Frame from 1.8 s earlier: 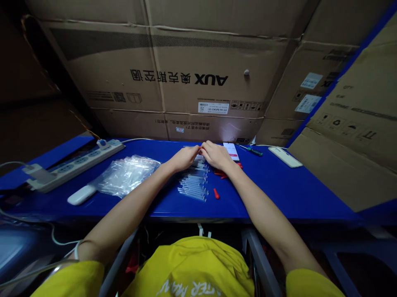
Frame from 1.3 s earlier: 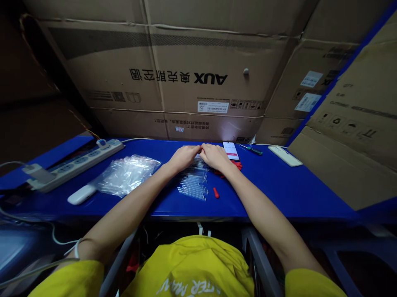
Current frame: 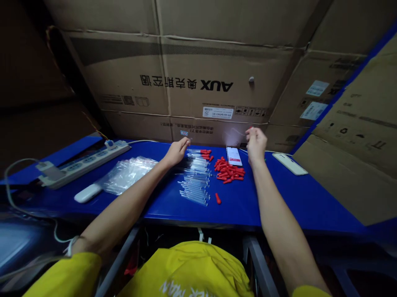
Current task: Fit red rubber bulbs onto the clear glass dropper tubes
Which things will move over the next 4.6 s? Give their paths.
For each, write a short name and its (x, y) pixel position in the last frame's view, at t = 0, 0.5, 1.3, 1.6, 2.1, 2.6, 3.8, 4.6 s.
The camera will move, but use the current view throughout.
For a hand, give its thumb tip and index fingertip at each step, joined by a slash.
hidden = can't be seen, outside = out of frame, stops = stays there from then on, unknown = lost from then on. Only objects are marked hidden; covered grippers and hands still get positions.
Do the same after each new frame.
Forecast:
red rubber bulb: hidden hidden hidden (202, 152) (202, 151) (203, 149) (208, 150) (241, 139)
clear glass dropper tube: hidden hidden hidden (196, 153) (196, 152) (198, 150) (203, 151) (193, 140)
left hand: (191, 144)/(191, 149) (198, 156)/(202, 155) (197, 156)/(198, 156) (197, 155)/(198, 154) (197, 155)/(199, 151) (199, 153)/(200, 154) (204, 154)/(205, 157) (190, 144)/(190, 148)
right hand: (240, 127)/(235, 134) (221, 155)/(221, 155) (211, 154)/(209, 153) (206, 157)/(205, 155) (207, 154)/(205, 153) (206, 151)/(204, 148) (209, 148)/(213, 153) (239, 136)/(240, 139)

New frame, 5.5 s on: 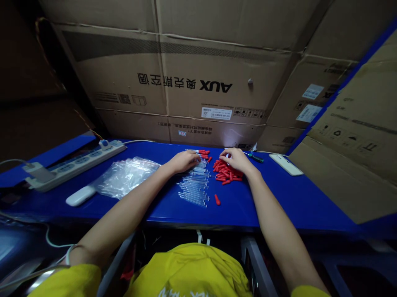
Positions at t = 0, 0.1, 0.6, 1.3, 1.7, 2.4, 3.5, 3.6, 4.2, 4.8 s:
left hand: (199, 162)/(200, 163) (198, 163)/(200, 163) (196, 154)/(196, 155) (199, 155)/(200, 154) (201, 157)/(202, 158) (202, 153)/(201, 158) (199, 161)/(202, 160) (200, 162)/(202, 161) (196, 155)/(195, 157) (193, 153)/(193, 155)
right hand: (221, 158)/(219, 158) (219, 156)/(217, 156) (207, 158)/(208, 156) (207, 153)/(205, 151) (203, 155)/(205, 155) (202, 146)/(205, 154) (225, 164)/(225, 163) (226, 165)/(227, 164) (210, 152)/(208, 149) (204, 150)/(203, 150)

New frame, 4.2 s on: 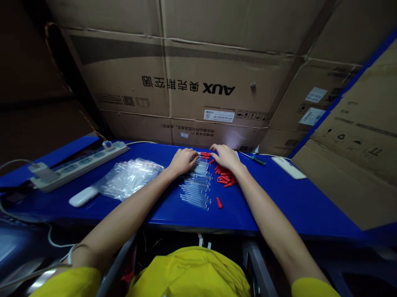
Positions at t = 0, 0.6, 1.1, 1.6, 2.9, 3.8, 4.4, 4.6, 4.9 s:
red rubber bulb: (205, 153) (203, 153) (207, 155) (207, 155) (226, 154) hidden hidden hidden hidden
left hand: (198, 157)/(197, 159) (195, 154)/(195, 156) (202, 158)/(205, 157) (203, 160)/(201, 160) (202, 161)/(202, 161) (202, 165)/(204, 165) (201, 160)/(202, 161) (201, 160)/(203, 160) (203, 156)/(204, 150)
right hand: (212, 153)/(210, 150) (205, 152)/(205, 151) (208, 157)/(207, 155) (208, 157)/(208, 158) (226, 155)/(225, 154) (216, 157)/(213, 158) (211, 155)/(210, 153) (213, 152)/(211, 151) (209, 154)/(207, 152)

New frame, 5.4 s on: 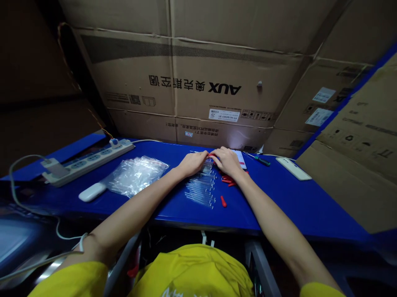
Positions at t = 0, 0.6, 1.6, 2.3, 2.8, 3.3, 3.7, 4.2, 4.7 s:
red rubber bulb: (211, 155) (213, 156) (236, 146) hidden hidden hidden hidden hidden hidden
left hand: (206, 158)/(206, 158) (207, 160)/(206, 160) (204, 154)/(205, 155) (207, 165)/(210, 164) (207, 164)/(208, 164) (204, 156)/(203, 157) (199, 152)/(199, 153) (198, 152)/(200, 152) (205, 156)/(206, 157)
right hand: (209, 157)/(209, 157) (213, 156)/(211, 156) (238, 147)/(236, 145) (228, 157)/(225, 159) (223, 154)/(222, 155) (210, 155)/(209, 153) stops

